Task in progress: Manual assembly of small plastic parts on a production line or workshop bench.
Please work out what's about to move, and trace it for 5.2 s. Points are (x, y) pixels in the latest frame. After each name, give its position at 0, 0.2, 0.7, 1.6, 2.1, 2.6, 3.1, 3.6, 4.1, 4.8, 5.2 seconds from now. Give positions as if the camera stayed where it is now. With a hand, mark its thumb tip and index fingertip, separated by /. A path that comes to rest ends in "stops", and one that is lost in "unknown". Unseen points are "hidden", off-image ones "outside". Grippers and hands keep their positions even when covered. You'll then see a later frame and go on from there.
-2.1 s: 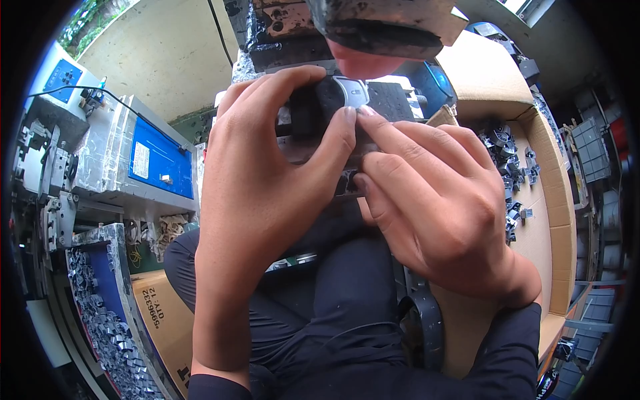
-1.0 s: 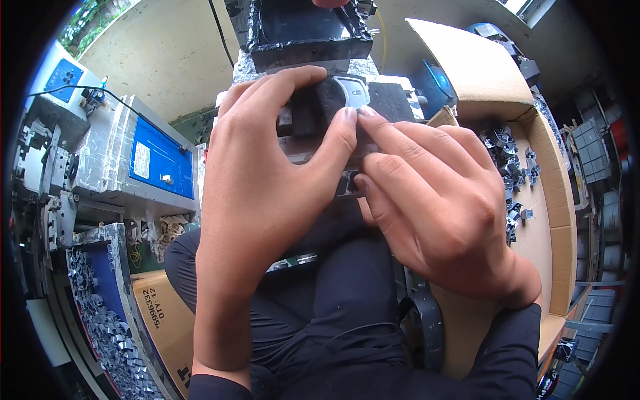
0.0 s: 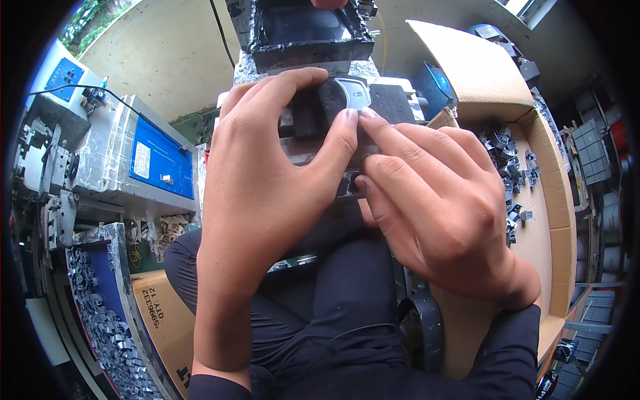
gray plastic button with lock symbol: (356, 94) (355, 93) (355, 94) (358, 102) (358, 99) (357, 94) (356, 94) (345, 92) (336, 89) (271, 357) (276, 360)
left hand: (341, 119)/(321, 77) (341, 119)/(321, 77) (341, 119)/(321, 75) (339, 119)/(317, 78) (339, 120)/(315, 76) (339, 120)/(315, 76) (339, 121)/(318, 74) (333, 117)/(321, 79) (335, 126)/(312, 77) (257, 384)/(287, 324) (259, 384)/(293, 327)
right hand: (381, 180)/(385, 167) (380, 179)/(384, 167) (380, 180)/(384, 167) (379, 183)/(384, 169) (382, 183)/(385, 168) (381, 181)/(385, 169) (381, 182)/(385, 170) (462, 87)/(458, 76) (476, 147)/(476, 130) (480, 140)/(486, 124) (481, 140)/(488, 125)

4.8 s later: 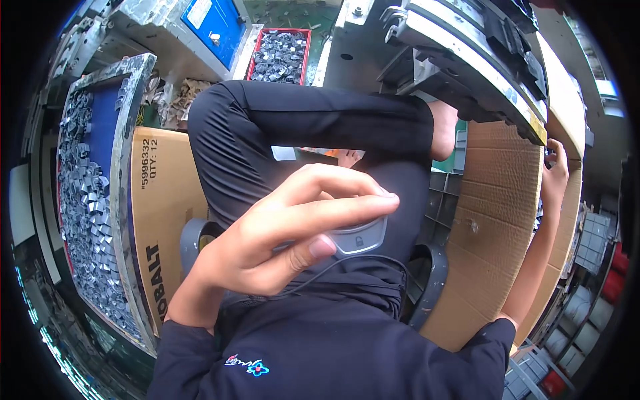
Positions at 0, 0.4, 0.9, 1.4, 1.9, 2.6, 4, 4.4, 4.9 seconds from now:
gray plastic button with lock symbol: (358, 238) (361, 245) (360, 254) (359, 259) (360, 261) (253, 166) hidden hidden hidden
left hand: (343, 275)/(377, 203) (348, 274)/(379, 210) (342, 270)/(381, 220) (337, 271)/(378, 227) (340, 274)/(381, 231) (236, 196)/(247, 119) (112, 99)/(109, 88) (437, 16)/outside (508, 59)/(507, 21)
right hand: (536, 151)/(545, 142) (536, 151)/(545, 144) (548, 153)/(552, 145) (549, 148)/(552, 141) (552, 145)/(557, 132) (560, 149)/(563, 136) (534, 68)/(539, 53) (524, 62)/(528, 49) (534, 84)/(535, 61)

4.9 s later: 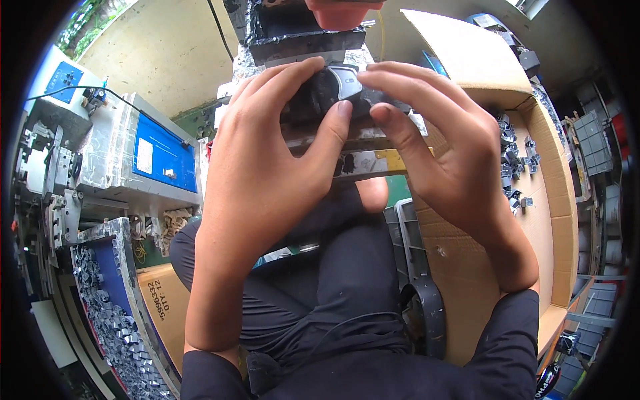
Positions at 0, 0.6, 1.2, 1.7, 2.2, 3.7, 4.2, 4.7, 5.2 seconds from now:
right hand: (377, 113)/(365, 84) (374, 147)/(358, 104) (385, 144)/(372, 105) (372, 161)/(379, 150) stops

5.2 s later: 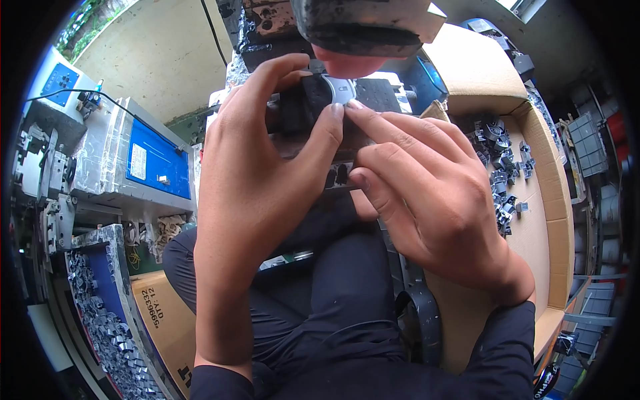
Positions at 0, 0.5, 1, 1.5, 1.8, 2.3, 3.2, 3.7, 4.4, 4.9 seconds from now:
gray plastic button with lock symbol: (341, 90) (343, 96) (336, 88) (317, 214) (302, 319) (309, 320) (313, 323) (315, 321) (104, 277) (120, 280)
left hand: (330, 108)/(303, 68) (328, 106)/(304, 70) (331, 121)/(308, 80) (304, 241)/(300, 168) (288, 328)/(304, 287) (293, 330)/(312, 295) (297, 334)/(315, 295) (294, 341)/(315, 291) (102, 289)/(98, 277) (123, 282)/(117, 279)
right hand: (365, 174)/(375, 162) (366, 175)/(376, 163) (377, 139)/(379, 130) (344, 218)/(344, 190) (322, 324)/(326, 299) (325, 330)/(329, 299) (328, 336)/(333, 300) (333, 331)/(335, 296) (344, 280)/(336, 261) (343, 278)/(330, 262)

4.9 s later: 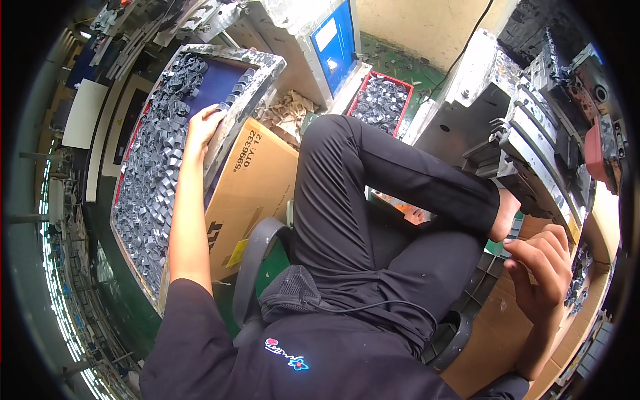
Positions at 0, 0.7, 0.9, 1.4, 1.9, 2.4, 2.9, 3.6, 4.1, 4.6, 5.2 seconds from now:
gray plastic button with lock symbol: hidden hidden hidden hidden (600, 204) (574, 155) (577, 158) stops
left hand: (224, 111)/(218, 105) (199, 105)/(190, 100) (227, 68)/(223, 53) (526, 100)/(534, 73) (572, 146)/(575, 130) (561, 136)/(565, 125) (566, 159)/(569, 132) (566, 160)/(569, 133) (567, 159)/(566, 127) (566, 158)/(567, 126) (566, 159)/(565, 118)
right hand: (501, 261)/(511, 243) (598, 263)/(602, 253) (588, 258)/(591, 252) (572, 251)/(577, 245) (600, 226)/(606, 210) (575, 176)/(582, 160) (576, 192)/(581, 171) (553, 213)/(569, 202) stops

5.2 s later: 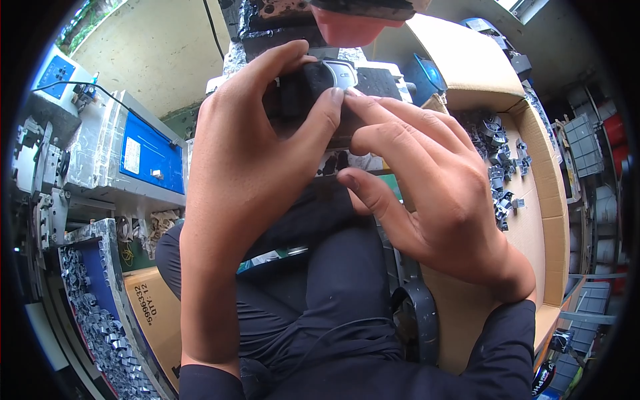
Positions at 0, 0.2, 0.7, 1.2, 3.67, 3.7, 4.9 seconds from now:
gray plastic button with lock symbol: (342, 75) (341, 75) (341, 75) (341, 75) hidden hidden (320, 222)
right hand: (354, 176)/(368, 146) (353, 178)/(368, 146) (352, 178)/(365, 147) (353, 177)/(366, 147) (357, 177)/(369, 149) (357, 176)/(369, 149) (341, 216)/(346, 183)

